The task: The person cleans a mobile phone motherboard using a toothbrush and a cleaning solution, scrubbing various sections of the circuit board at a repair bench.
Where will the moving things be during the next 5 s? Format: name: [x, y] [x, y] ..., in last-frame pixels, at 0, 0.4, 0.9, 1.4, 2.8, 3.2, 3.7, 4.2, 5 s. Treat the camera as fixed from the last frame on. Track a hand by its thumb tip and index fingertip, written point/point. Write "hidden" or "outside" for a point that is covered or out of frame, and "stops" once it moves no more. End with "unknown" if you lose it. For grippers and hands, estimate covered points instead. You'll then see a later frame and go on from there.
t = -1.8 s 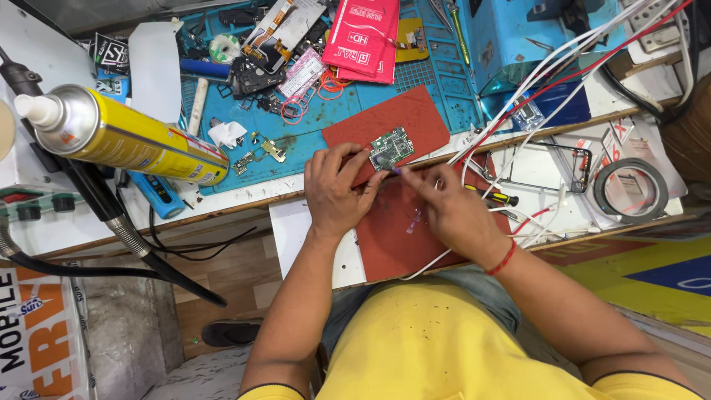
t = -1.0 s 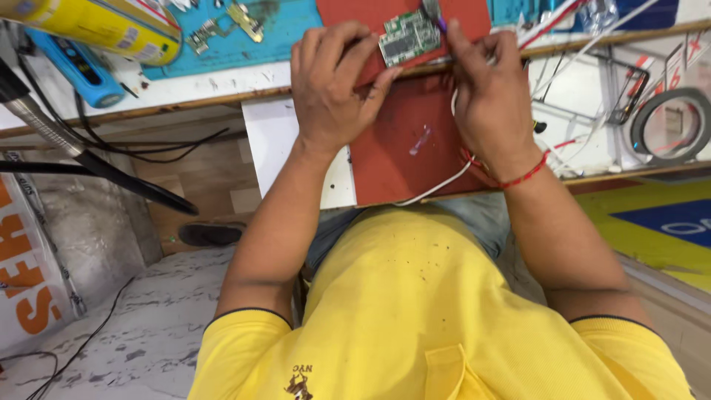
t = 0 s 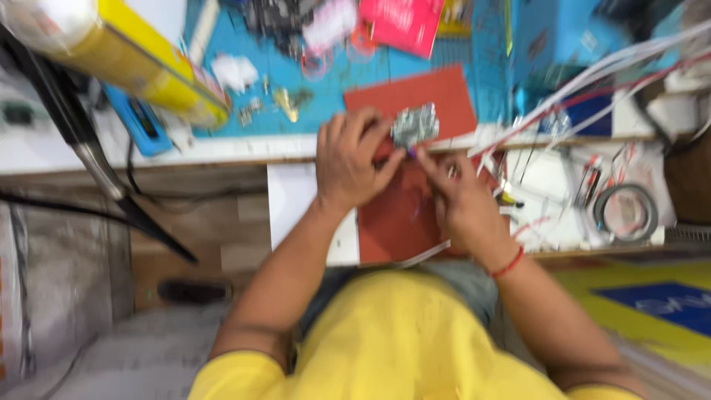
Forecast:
purple toothbrush: [412, 152] [438, 138] [419, 161] [416, 156] [417, 139] [409, 158] [425, 152] [432, 136] [405, 161]
green phone motherboard: [414, 126] [413, 137] [416, 136] [412, 134] [406, 137] stops
right hand: [448, 186]/[427, 148] [447, 184]/[432, 148] [451, 193]/[431, 155] [449, 183]/[432, 144] [443, 170]/[420, 138] [442, 181]/[422, 148] [449, 186]/[432, 151] [448, 186]/[426, 151] [444, 179]/[422, 145]

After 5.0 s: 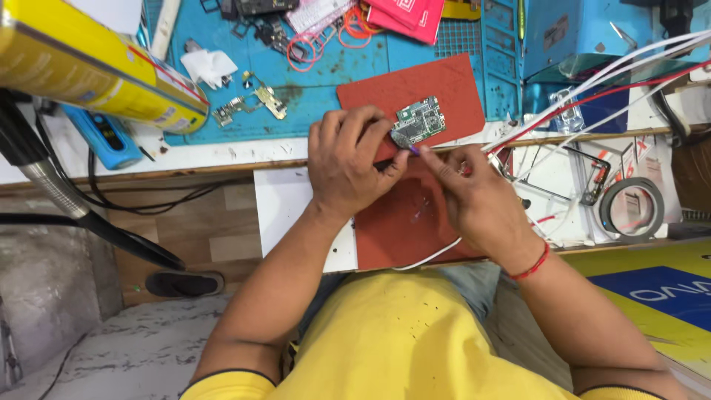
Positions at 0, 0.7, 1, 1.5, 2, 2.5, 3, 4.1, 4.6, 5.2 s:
purple toothbrush: [414, 150] [411, 131] [419, 133] [429, 133] [448, 123] [440, 120] [427, 134] [406, 134] [419, 127] [410, 133]
green phone motherboard: [418, 122] [417, 120] [415, 114] [418, 112] [420, 115] [413, 118] [410, 119] [405, 110] stops
left hand: [404, 148]/[387, 122] [408, 144]/[383, 117] [405, 141]/[387, 114] [402, 151]/[393, 118] [404, 151]/[396, 118] [401, 149]/[389, 120] [396, 147]/[385, 119] [395, 132]/[382, 112] stops
right hand: [458, 172]/[436, 133] [446, 174]/[424, 136] [455, 163]/[437, 125] [453, 175]/[439, 132] [453, 174]/[441, 133] [448, 177]/[433, 135] [450, 174]/[429, 133] [432, 179]/[420, 131] [436, 173]/[427, 126] [434, 172]/[420, 125]

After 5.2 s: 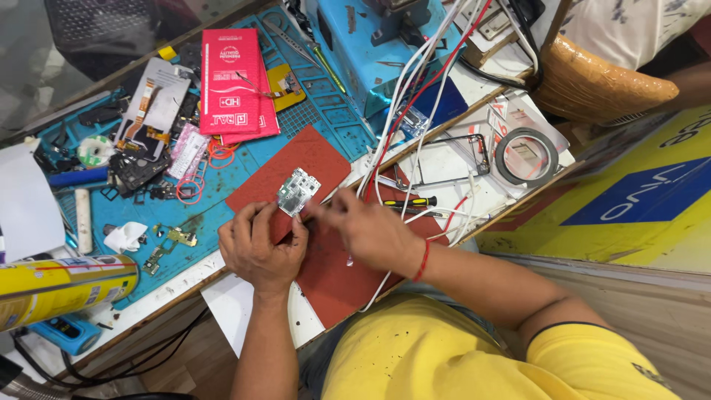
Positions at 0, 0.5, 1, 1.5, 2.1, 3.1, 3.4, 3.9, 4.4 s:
purple toothbrush: [306, 208] [303, 212] [305, 210] [298, 204] [316, 192] [288, 210] [304, 216] [298, 237] [275, 211]
green phone motherboard: [297, 191] [299, 189] [301, 189] [293, 185] [294, 192] [292, 192] [292, 196] [287, 188] [307, 203]
left hand: [294, 213]/[274, 205] [295, 214]/[274, 204] [295, 215]/[273, 205] [292, 213]/[267, 207] [322, 254]/[297, 241] [294, 237]/[291, 219] [299, 241]/[293, 218] [302, 255]/[297, 249] [297, 218]/[284, 199]
right hand: [343, 224]/[309, 198] [349, 229]/[312, 203] [346, 222]/[313, 197] [342, 215]/[309, 195] [354, 220]/[318, 194] [317, 203]/[296, 174] [319, 199]/[295, 173] [316, 189]/[294, 167] [314, 220]/[291, 199]

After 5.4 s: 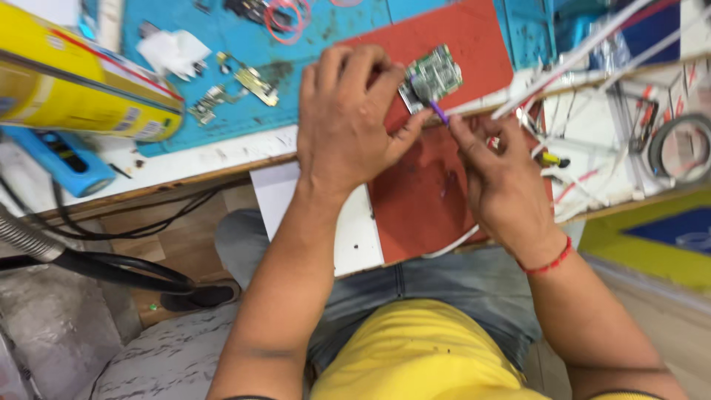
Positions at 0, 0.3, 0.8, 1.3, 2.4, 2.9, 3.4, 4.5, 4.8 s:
purple toothbrush: [441, 113] [461, 93] [459, 86] [458, 93] [433, 107] [436, 95] [445, 101] [455, 106] [439, 116]
left hand: [423, 113]/[399, 71] [417, 114]/[395, 83] [418, 112]/[395, 85] [428, 92]/[403, 74] [421, 109]/[398, 87] [425, 108]/[399, 64] [423, 118]/[396, 59] [431, 120]/[411, 85] [424, 120]/[405, 88]
right hand: [484, 150]/[463, 111] [487, 145]/[475, 103] [487, 139]/[466, 98] [498, 133]/[474, 93] [485, 133]/[459, 90] [480, 119]/[455, 81] [485, 121]/[449, 93] [499, 136]/[467, 113] [489, 145]/[456, 114]

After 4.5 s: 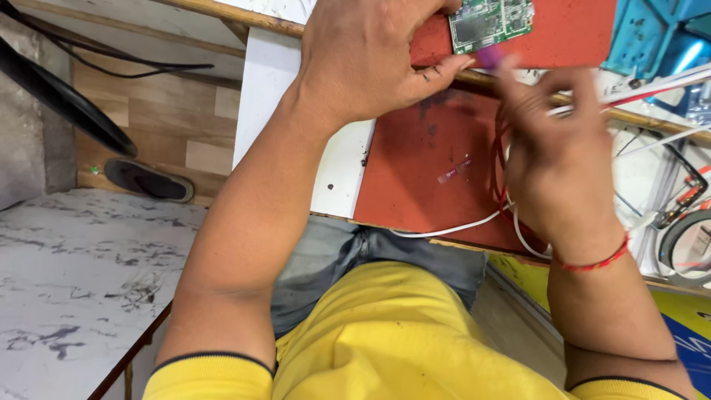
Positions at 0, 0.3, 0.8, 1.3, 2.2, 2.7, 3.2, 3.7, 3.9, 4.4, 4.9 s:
purple toothbrush: [490, 58] [467, 73] [481, 67] [468, 62] [483, 58] [466, 73] [461, 73] [494, 80] [506, 44] [507, 58] [479, 68]
green phone motherboard: [490, 19] [485, 7] [488, 4] outside [474, 24] [492, 9] [490, 13] [491, 7] [487, 21] stops
left hand: [457, 65]/[452, 7] [449, 62]/[445, 3] [455, 50]/outside [438, 41]/outside [430, 82]/outside [451, 69]/outside [452, 62]/outside [453, 66]/outside [452, 71]/outside [453, 71]/outside [458, 73]/outside
right hand: [521, 117]/[500, 67] [505, 130]/[486, 75] [520, 128]/[509, 61] [496, 127]/[490, 62] [491, 127]/[485, 67] [498, 136]/[489, 70] [495, 135]/[489, 66] [520, 140]/[511, 77] [515, 129]/[509, 67] [504, 125]/[504, 72] [506, 127]/[493, 68]

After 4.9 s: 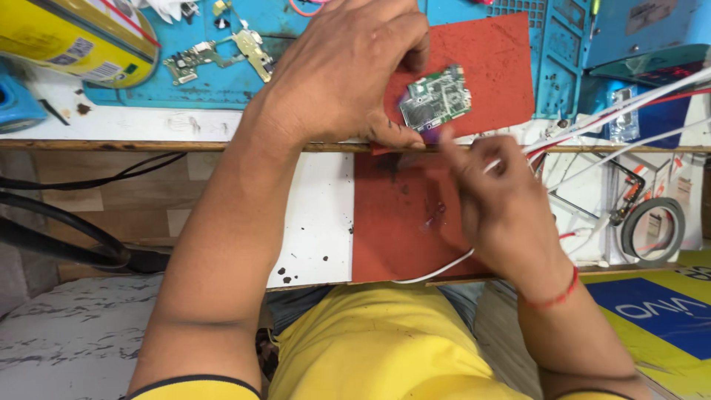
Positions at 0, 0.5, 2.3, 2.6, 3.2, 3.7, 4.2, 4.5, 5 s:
purple toothbrush: [432, 134] [428, 147] [479, 109] [472, 112] [437, 134] [431, 130] [436, 130] [459, 107] [470, 121]
right hand: [467, 181]/[444, 137] [469, 189]/[450, 144] [482, 169]/[472, 130] [490, 173]/[470, 129] [486, 167]/[470, 114] [467, 177]/[444, 121] [482, 169]/[466, 116] [469, 175]/[459, 129] [477, 179]/[470, 130]

